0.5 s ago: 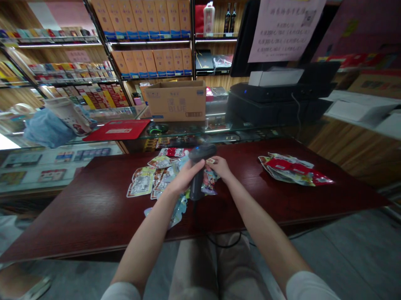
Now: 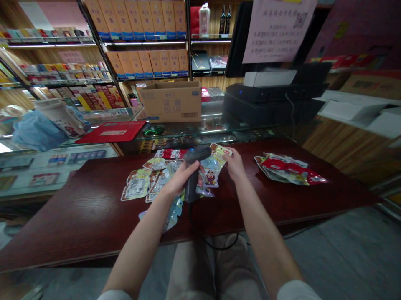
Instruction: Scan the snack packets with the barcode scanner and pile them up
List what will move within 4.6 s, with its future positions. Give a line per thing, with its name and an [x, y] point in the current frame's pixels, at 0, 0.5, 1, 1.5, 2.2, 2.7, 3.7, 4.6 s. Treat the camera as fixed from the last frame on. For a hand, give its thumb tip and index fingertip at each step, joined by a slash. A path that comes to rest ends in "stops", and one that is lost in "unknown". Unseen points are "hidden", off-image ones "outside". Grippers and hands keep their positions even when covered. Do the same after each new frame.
black barcode scanner: [195, 158] [196, 160] [200, 162] [210, 169] [205, 165] [201, 164] [180, 160] [197, 157]
yellow snack packet: [216, 157] [232, 150] [237, 144] [235, 146] [257, 146] [284, 161] stops
blue spouted pouch: hidden [224, 184] [224, 184] [224, 184] [224, 184] [224, 184] [219, 184] [230, 164]
left hand: [201, 161]/[203, 171] [202, 161]/[203, 170] [207, 166]/[205, 174] [219, 176]/[211, 176] [213, 171]/[208, 177] [209, 168]/[206, 175] [186, 165]/[188, 173] [202, 160]/[202, 169]
right hand: [223, 155]/[224, 149] [244, 146]/[246, 146] [244, 139]/[246, 138] [241, 144]/[243, 141] [265, 141]/[266, 139] [288, 154]/[296, 146] [211, 175]/[216, 168] [235, 157]/[241, 156]

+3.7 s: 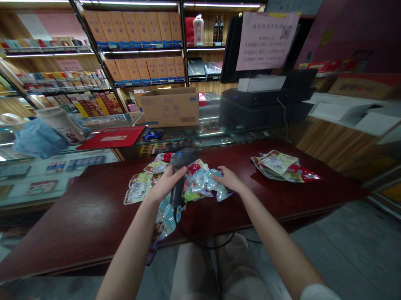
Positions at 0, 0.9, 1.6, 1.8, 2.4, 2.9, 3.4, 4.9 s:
black barcode scanner: [182, 163] [197, 159] [206, 170] [205, 170] [204, 169] [201, 163] [210, 156] [191, 159]
blue spouted pouch: [219, 184] [229, 164] [232, 163] [232, 162] [233, 163] [254, 155] [277, 160] [281, 162]
left hand: [188, 167]/[189, 175] [202, 161]/[202, 170] [213, 175]/[208, 178] [210, 174]/[207, 179] [209, 173]/[207, 180] [206, 167]/[206, 175] [217, 158]/[215, 166] [195, 161]/[199, 167]
right hand: [211, 177]/[215, 170] [233, 158]/[239, 156] [236, 156]/[242, 155] [237, 156]/[242, 154] [239, 155]/[244, 154] [256, 149]/[266, 144] [283, 151]/[288, 150] [207, 173]/[210, 167]

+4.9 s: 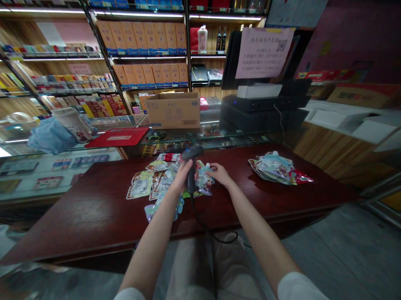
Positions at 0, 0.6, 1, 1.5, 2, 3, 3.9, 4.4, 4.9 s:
black barcode scanner: [191, 157] [193, 158] [200, 164] [202, 167] [203, 168] [206, 158] [204, 157] stops
blue spouted pouch: [204, 176] [219, 162] [223, 161] [223, 161] [224, 161] [274, 164] [246, 165] [246, 162] [250, 162]
left hand: [194, 159]/[198, 165] [195, 162]/[198, 165] [201, 167]/[203, 172] [204, 170]/[205, 176] [204, 169]/[207, 176] [210, 159]/[208, 164] [207, 158]/[206, 162] stops
right hand: [205, 173]/[209, 167] [223, 155]/[226, 154] [227, 153]/[228, 152] [227, 153]/[228, 152] [227, 153]/[229, 152] [281, 153]/[285, 155] [258, 151]/[253, 153] [239, 172]/[238, 165] [240, 164]/[238, 157]

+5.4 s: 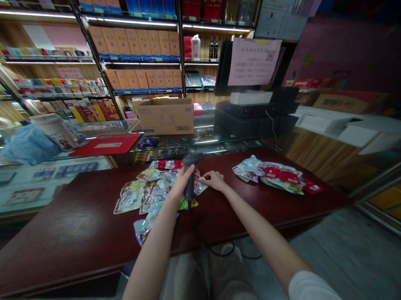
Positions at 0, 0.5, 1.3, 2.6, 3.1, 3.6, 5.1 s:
black barcode scanner: [190, 164] [187, 164] [204, 171] [208, 175] [200, 169] [197, 167] [178, 167]
yellow snack packet: [200, 185] [206, 175] [243, 159] [244, 160] [266, 165] [274, 168] [272, 169]
red snack packet: hidden [205, 176] [205, 176] [205, 176] [205, 176] [205, 176] [197, 176]
left hand: [195, 165]/[197, 171] [191, 164]/[191, 169] [207, 173]/[205, 178] [210, 176]/[212, 183] [203, 171]/[204, 178] [199, 168]/[201, 174] [182, 166]/[184, 174]
right hand: [200, 180]/[202, 178] [211, 175]/[212, 174] [243, 164]/[245, 158] [246, 163]/[247, 159] [273, 164]/[276, 162] [282, 166]/[281, 165] [204, 175]/[206, 170]

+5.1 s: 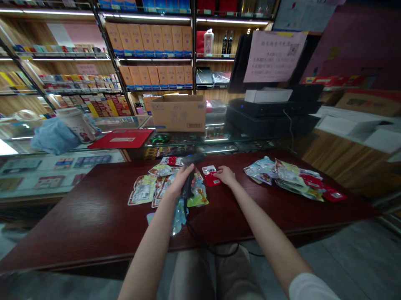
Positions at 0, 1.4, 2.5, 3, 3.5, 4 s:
black barcode scanner: [191, 164] [222, 174] [218, 171] [215, 169] [205, 164] [191, 158]
red snack packet: [211, 175] [253, 159] [263, 157] [288, 168] stops
left hand: [195, 164]/[196, 172] [231, 179]/[225, 181] [225, 174]/[223, 181] [221, 172]/[220, 178] [211, 165]/[211, 171] [197, 159]/[197, 164]
right hand: [214, 174]/[216, 169] [254, 160]/[260, 157] [265, 158]/[272, 156] [293, 167]/[296, 164] [269, 165]/[268, 161] [198, 176]/[199, 172]

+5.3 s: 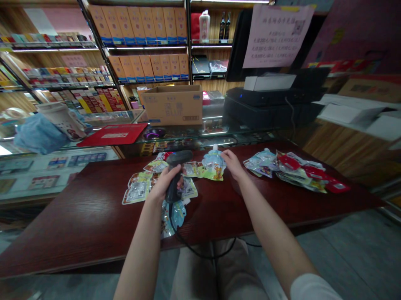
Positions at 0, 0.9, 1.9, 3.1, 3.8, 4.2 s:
black barcode scanner: [177, 163] [200, 173] [203, 174] [200, 173] [196, 171] [191, 168]
blue and green spouted pouch: [214, 164] [244, 160] [244, 161] [306, 170] [303, 170] [309, 172]
left hand: [181, 165]/[183, 171] [207, 177]/[205, 184] [211, 179]/[209, 186] [207, 178]/[206, 183] [203, 176]/[203, 182] [198, 172]/[197, 177]
right hand: [220, 154]/[222, 157] [252, 152]/[254, 155] [254, 152]/[256, 156] [318, 158]/[318, 164] [307, 162]/[309, 157] [270, 162]/[268, 160]

